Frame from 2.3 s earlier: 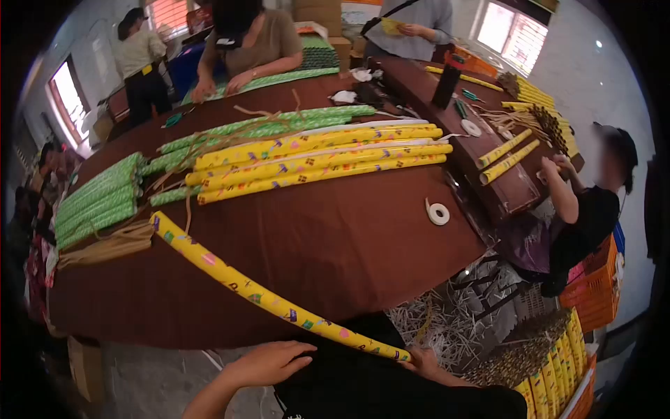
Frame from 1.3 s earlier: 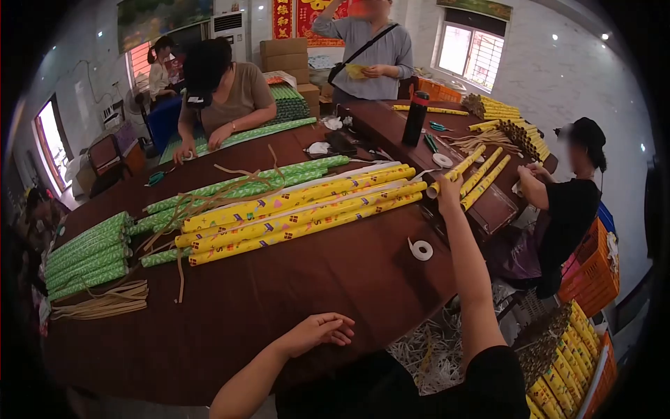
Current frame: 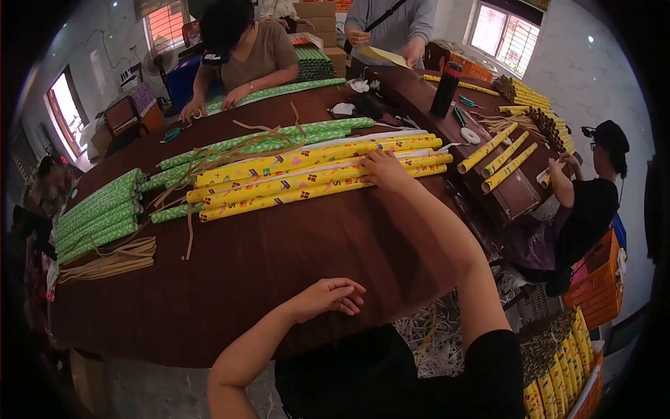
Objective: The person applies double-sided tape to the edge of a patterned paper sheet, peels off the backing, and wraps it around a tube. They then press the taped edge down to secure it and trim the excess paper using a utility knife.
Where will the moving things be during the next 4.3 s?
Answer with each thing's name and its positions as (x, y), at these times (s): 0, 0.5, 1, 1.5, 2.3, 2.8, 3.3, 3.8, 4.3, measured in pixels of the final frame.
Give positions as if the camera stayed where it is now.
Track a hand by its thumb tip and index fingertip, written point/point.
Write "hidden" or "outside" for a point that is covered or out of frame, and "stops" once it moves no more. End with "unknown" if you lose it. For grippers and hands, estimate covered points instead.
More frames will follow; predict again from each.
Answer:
loosely rolled yellow patterned paper sheet: (322, 177) (314, 185) (330, 202) (329, 200) (327, 190) stops
left hand: (352, 287)/(363, 292) (316, 248)/(318, 240) (293, 234)/(294, 214) (289, 237)/(291, 215) (282, 222)/(283, 198) (276, 213)/(289, 193) stops
right hand: (363, 180)/(362, 163) (377, 177)/(371, 162) (384, 192)/(375, 179) (388, 186)/(382, 171) (435, 163)/(440, 161) (436, 160)/(442, 162) (436, 166)/(445, 170) stops

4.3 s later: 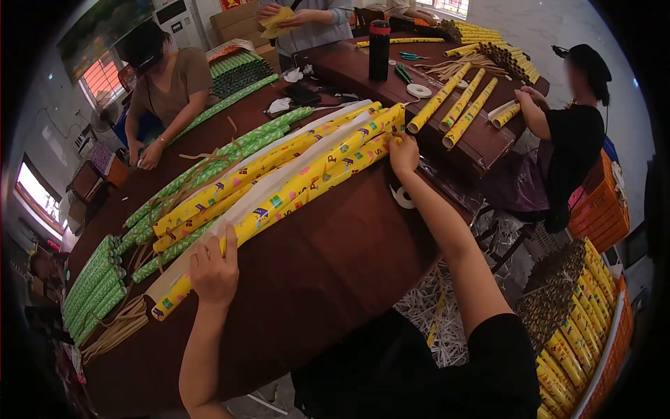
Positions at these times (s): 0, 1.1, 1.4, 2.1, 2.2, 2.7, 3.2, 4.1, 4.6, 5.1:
loosely rolled yellow patterned paper sheet: (275, 200) (270, 195) (262, 193) (267, 178) (267, 173) (283, 137) (291, 131) (347, 169) (345, 180) (348, 178)
left hand: (220, 245)/(226, 222) (215, 243)/(221, 217) (206, 246)/(211, 217) (210, 244)/(210, 213) (208, 240)/(208, 210) (223, 216)/(222, 182) (236, 204)/(231, 175) (312, 260)/(313, 256) (314, 241)/(313, 229) (321, 238)/(313, 211)
right hand: (391, 136)/(396, 135) (389, 139)/(394, 138) (388, 138)/(394, 135) (392, 142)/(395, 140) (403, 122)/(404, 123) (395, 94)/(396, 93) (386, 87)/(389, 89) (393, 91)/(395, 89) (400, 94)/(402, 95) (402, 99)/(403, 96)

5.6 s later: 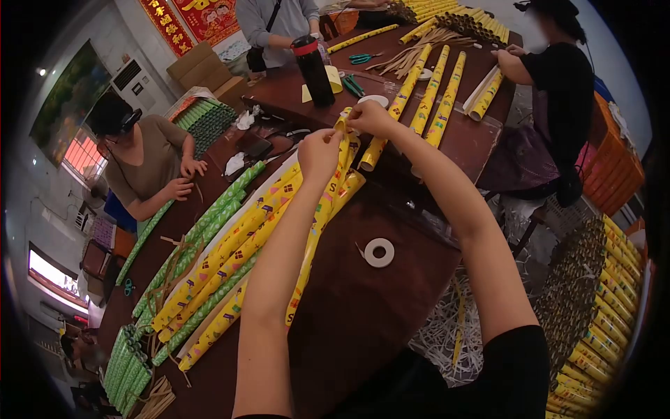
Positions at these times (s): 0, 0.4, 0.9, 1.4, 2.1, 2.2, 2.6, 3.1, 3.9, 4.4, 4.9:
loosely rolled yellow patterned paper sheet: (317, 225) (335, 184) (343, 177) (343, 178) (340, 178) (339, 176) (328, 128) (259, 193) (237, 281) (236, 283) (248, 290)
left hand: (340, 130)/(334, 132) (335, 121)/(333, 128) (339, 126)/(335, 130) (338, 128)/(335, 131) (337, 132)/(331, 132) (340, 140)/(330, 129) (327, 148)/(322, 124) (254, 207)/(260, 157) (228, 326)/(221, 289) (214, 327)/(209, 290) (229, 333)/(227, 299)
right hand: (348, 124)/(351, 121) (344, 122)/(343, 119) (344, 121)/(346, 121) (343, 117)/(348, 117) (356, 99)/(359, 102) (359, 97)/(361, 101) (360, 96)/(362, 99) (358, 67)/(355, 68) (363, 95)/(369, 90) (367, 100)/(373, 95) (347, 89)/(363, 93)

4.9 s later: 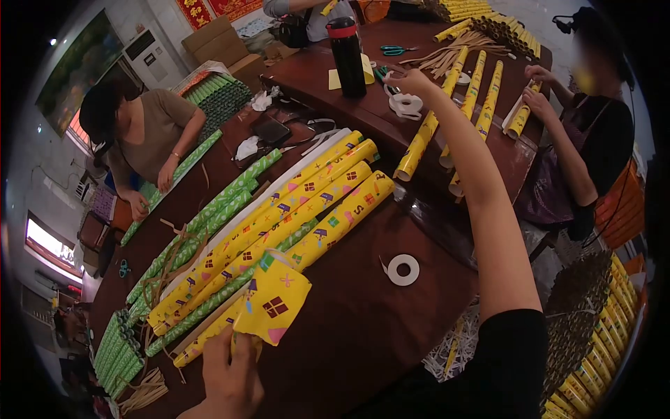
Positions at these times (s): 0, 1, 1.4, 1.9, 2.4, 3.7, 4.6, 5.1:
loosely rolled yellow patterned paper sheet: (262, 309) (235, 401) outside stops
large white double-sided tape roll: (405, 104) (260, 193) (190, 321) (180, 337) (152, 353) (168, 392) (159, 388) (160, 388)
left hand: (241, 359)/(241, 327) (312, 335)/(319, 318) (267, 338)/(247, 322) (166, 372)/(155, 369) (136, 374)/(128, 364) (134, 409)/(133, 401) (130, 405)/(123, 393) (132, 406)/(126, 392)
right hand: (383, 83)/(398, 89) (241, 198)/(236, 188) (167, 334)/(168, 328) (154, 332)/(156, 336) (202, 310)/(174, 298) outside outside outside

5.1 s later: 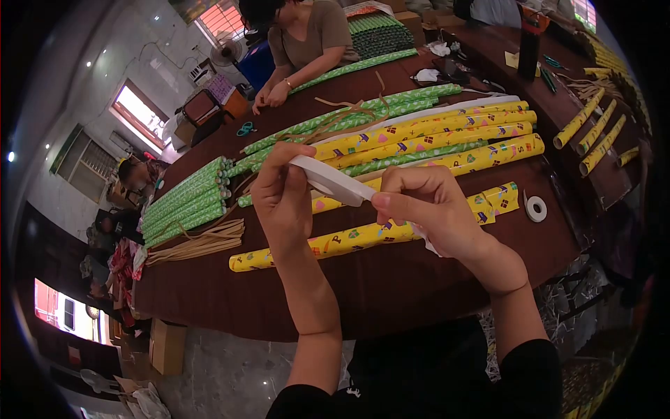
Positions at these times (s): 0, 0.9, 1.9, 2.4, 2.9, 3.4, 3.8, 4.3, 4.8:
large white double-sided tape roll: (332, 180) (330, 171) (313, 171) (321, 170) (320, 168) (328, 164) (315, 168) stops
left hand: (295, 169)/(304, 151) (295, 156)/(303, 137) (283, 155)/(280, 130) (291, 151)/(298, 127) (292, 151)/(296, 127) (304, 153)/(305, 128) (297, 155)/(297, 125) (296, 151)/(303, 128) (290, 155)/(295, 131)
right hand: (378, 199)/(381, 221) (362, 187)/(367, 209) (353, 205)/(367, 227) (351, 210)/(371, 228) (350, 204)/(369, 223) (351, 198)/(368, 211) (347, 212)/(345, 207) (338, 216)/(339, 220) (342, 219)/(347, 225)

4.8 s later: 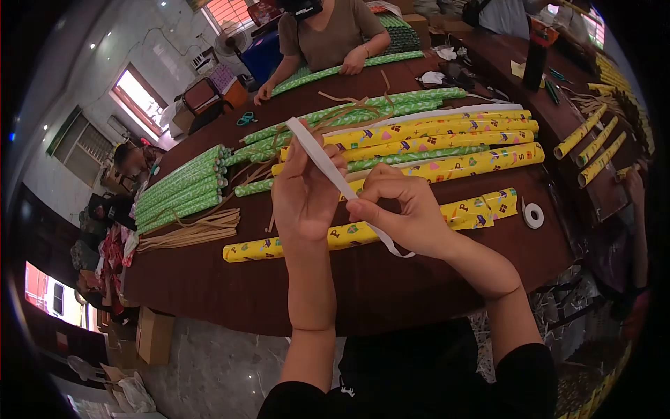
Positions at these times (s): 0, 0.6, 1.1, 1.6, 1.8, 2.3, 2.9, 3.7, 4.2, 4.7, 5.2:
large white double-sided tape roll: (319, 157) (334, 153) (368, 130) (355, 134) (357, 134) (341, 131) (351, 129) (351, 123) (344, 135) (355, 148) (377, 140)
left hand: (299, 143)/(306, 119) (314, 142)/(327, 123) (345, 146)/(341, 117) (349, 162)/(350, 138) (347, 159)/(352, 138) (306, 152)/(339, 134) (325, 146)/(362, 135) (335, 145)/(366, 132) (332, 160)/(352, 131) (359, 172)/(360, 126) (367, 162)/(369, 138)
right hand: (349, 210)/(354, 216) (350, 200)/(357, 200) (402, 165)/(388, 192) (412, 145)/(394, 179) (410, 151)/(393, 185) (386, 175)/(375, 219) (379, 184)/(377, 215) (368, 172)/(366, 178) (369, 189)/(365, 193) (376, 199)/(391, 157) (393, 174)/(383, 149)

